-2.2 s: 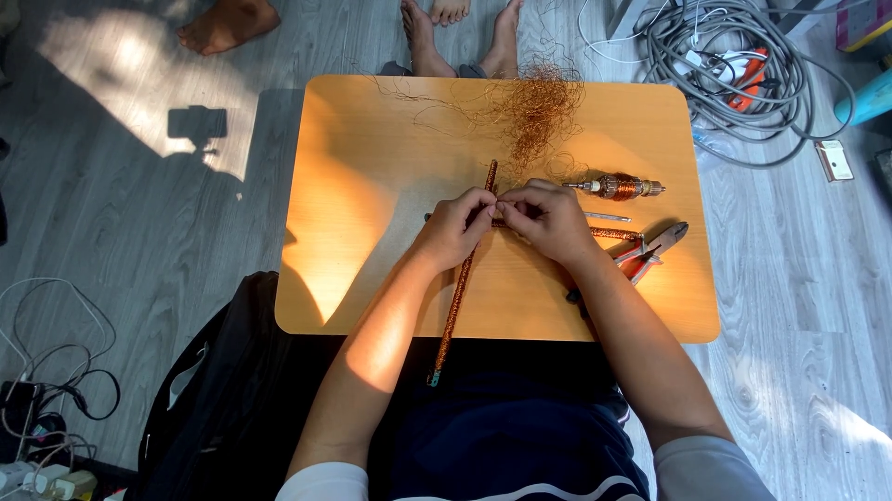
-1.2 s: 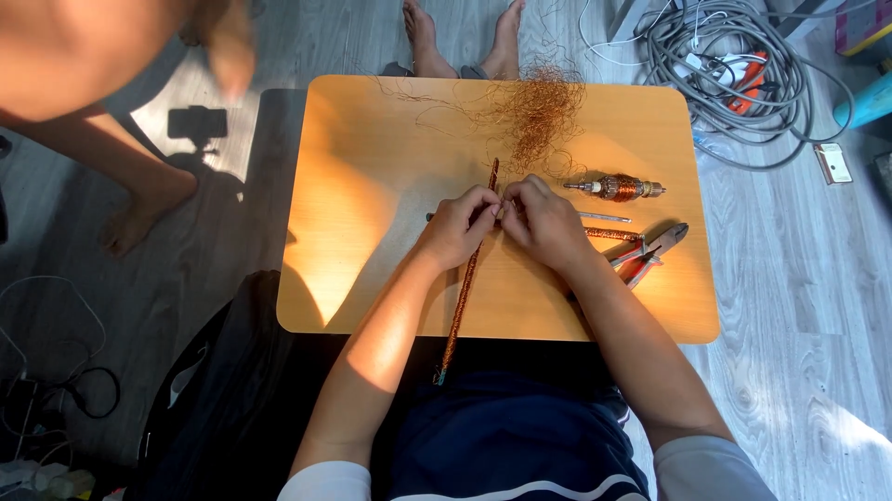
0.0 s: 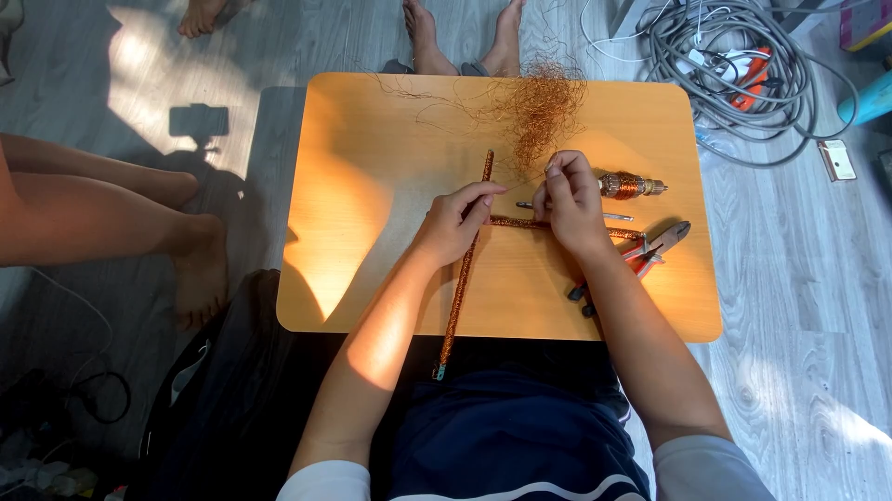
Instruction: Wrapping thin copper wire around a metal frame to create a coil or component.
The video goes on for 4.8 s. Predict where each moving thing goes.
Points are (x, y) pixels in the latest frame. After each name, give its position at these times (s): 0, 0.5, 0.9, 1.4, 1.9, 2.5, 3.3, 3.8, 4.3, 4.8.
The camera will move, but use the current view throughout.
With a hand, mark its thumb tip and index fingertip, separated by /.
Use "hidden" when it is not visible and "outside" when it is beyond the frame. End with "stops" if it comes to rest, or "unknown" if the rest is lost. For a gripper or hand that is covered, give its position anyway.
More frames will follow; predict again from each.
copper-wrapped metal strip: (466, 264) (465, 265) (465, 264) (465, 265) (463, 256) (445, 239) (437, 244) (440, 240) (442, 245) (447, 254)
thin copper wire strand: (530, 180) (524, 178) (515, 190) (515, 196) (522, 173) (525, 163) (524, 161) (529, 162) (512, 173) (491, 191)
left hand: (484, 196)/(503, 191) (479, 194)/(497, 190) (493, 201)/(499, 196) (499, 206)/(503, 206) (485, 193)/(488, 179) (441, 165)/(449, 150) (432, 169)/(425, 148) (430, 162)/(432, 141) (435, 162)/(449, 169) (466, 175)/(486, 183)
right hand: (556, 169)/(549, 169) (551, 171)/(545, 168) (532, 181)/(525, 179) (526, 178)/(538, 150) (563, 160)/(557, 163) (608, 146)/(604, 145) (618, 144)/(620, 142) (622, 143)/(617, 144) (559, 169)/(565, 132) (502, 195)/(508, 194)

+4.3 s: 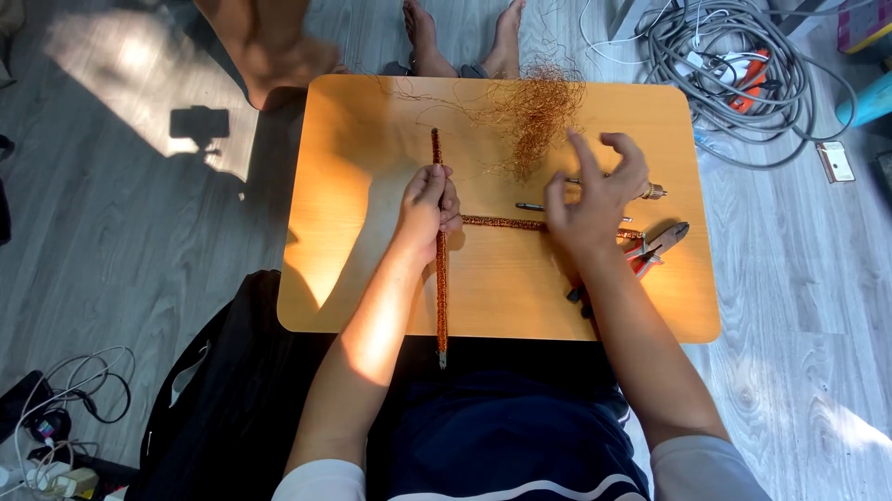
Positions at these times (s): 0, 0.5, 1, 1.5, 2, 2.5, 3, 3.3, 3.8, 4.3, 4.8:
thin copper wire strand: (510, 175) (490, 193) (491, 188) (491, 188) (493, 189) (496, 188) (497, 188) (496, 190) (494, 189) (491, 183) (489, 179)
left hand: (433, 165)/(447, 171) (464, 177)/(484, 185) (472, 177)/(485, 191) (469, 179)/(477, 186) (475, 187)/(469, 192) (483, 194)/(473, 183) (483, 196)/(485, 195) (484, 197)/(473, 200) (482, 202)/(468, 193) (460, 181)/(472, 185) (449, 172)/(447, 176)
right hand: (557, 172)/(562, 135) (500, 197)/(506, 197) (504, 196)/(514, 202) (507, 192)/(512, 202) (506, 193)/(512, 201) (508, 192)/(513, 201) (507, 191)/(514, 204) (505, 194)/(512, 205) (505, 193)/(512, 205) (508, 190)/(515, 203) (514, 187)/(509, 199)

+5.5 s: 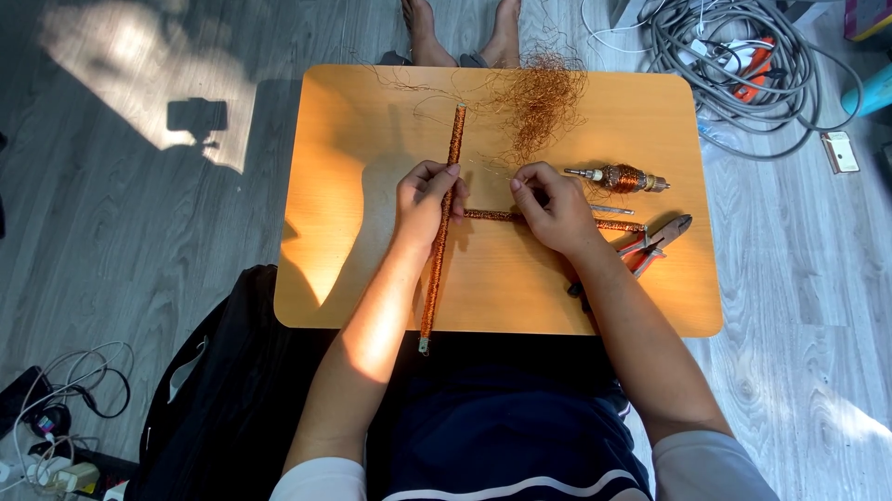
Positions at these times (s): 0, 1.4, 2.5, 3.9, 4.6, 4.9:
thin copper wire strand: (492, 173) (489, 188) (483, 202) (485, 176) (497, 164) (487, 175)
left hand: (453, 168)/(455, 172) (476, 178)/(476, 190) (473, 176)/(471, 184) (442, 164)/(422, 128) (446, 165)/(439, 154) (442, 159)/(443, 155)
right hand: (517, 184)/(516, 188) (506, 198)/(501, 192) (496, 211)/(485, 204) (512, 185)/(506, 183) (525, 168)/(519, 167) (518, 178)/(517, 176)

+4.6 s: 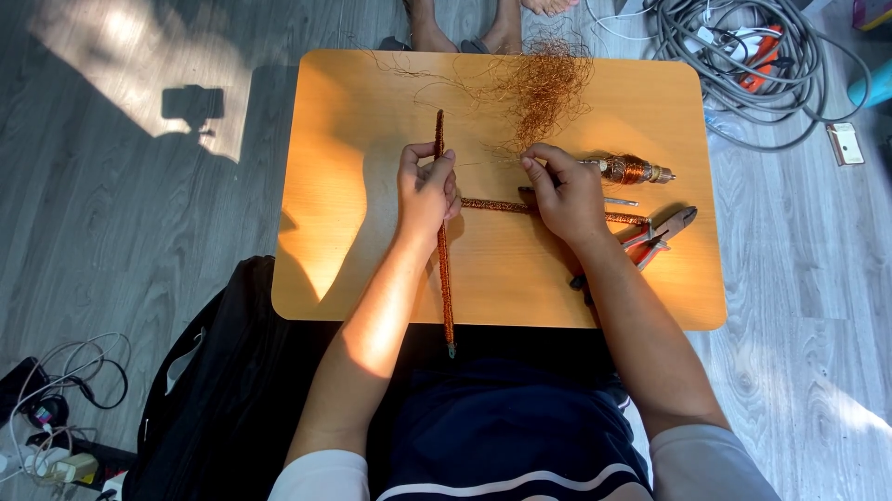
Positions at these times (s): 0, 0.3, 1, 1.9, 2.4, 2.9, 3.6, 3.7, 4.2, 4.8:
copper-wrapped metal strip: (442, 234) (437, 232) (435, 228) (433, 233) (447, 230) (443, 209) (441, 219) stops
thin copper wire strand: (498, 154) (488, 166) (478, 182) (477, 189) (479, 189) (478, 189) (467, 186) (469, 183) (470, 190) (470, 193)
left hand: (445, 155)/(438, 145) (442, 150)/(442, 146) (434, 145)/(435, 139) (445, 150)/(442, 146) (445, 147)/(453, 152) (450, 122)/(466, 130) (443, 136)/(455, 128) (442, 135)/(457, 129) (447, 139)/(450, 139) (466, 154)/(456, 141)
right hand: (527, 159)/(521, 158) (520, 169)/(518, 167) (506, 189)/(503, 190) (501, 202)/(495, 196) (501, 202)/(493, 197) (497, 200)/(490, 195) (485, 194)/(480, 193) (488, 196)/(482, 194) (489, 200)/(482, 202) (487, 200)/(480, 203)

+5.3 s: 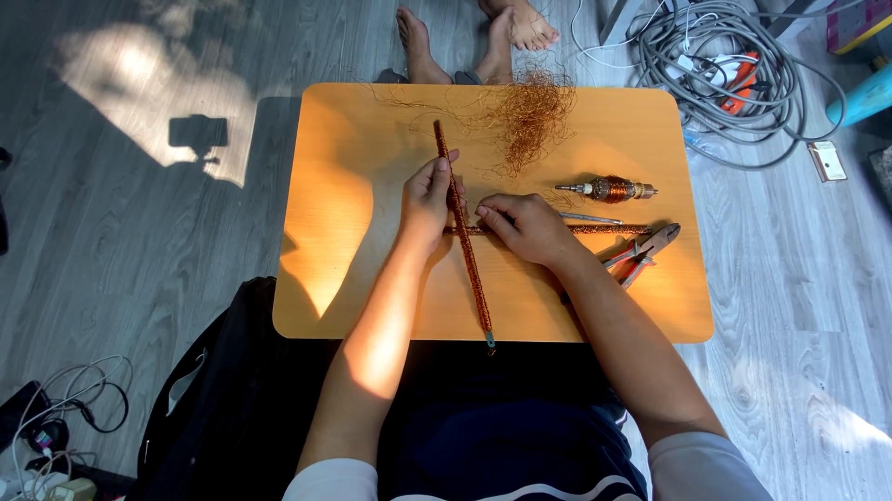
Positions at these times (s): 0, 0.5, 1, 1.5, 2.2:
copper-wrapped metal strip: (464, 237) (443, 242) (438, 240) (437, 229) (441, 215)
left hand: (443, 160)/(457, 155) (447, 162)/(460, 155) (437, 158)/(461, 160) (424, 154)/(444, 160) (427, 152)/(447, 141)
right hand: (485, 213)/(477, 215) (479, 216)/(477, 218) (482, 211)/(493, 216) (488, 205)/(507, 218) (491, 210)/(499, 222)

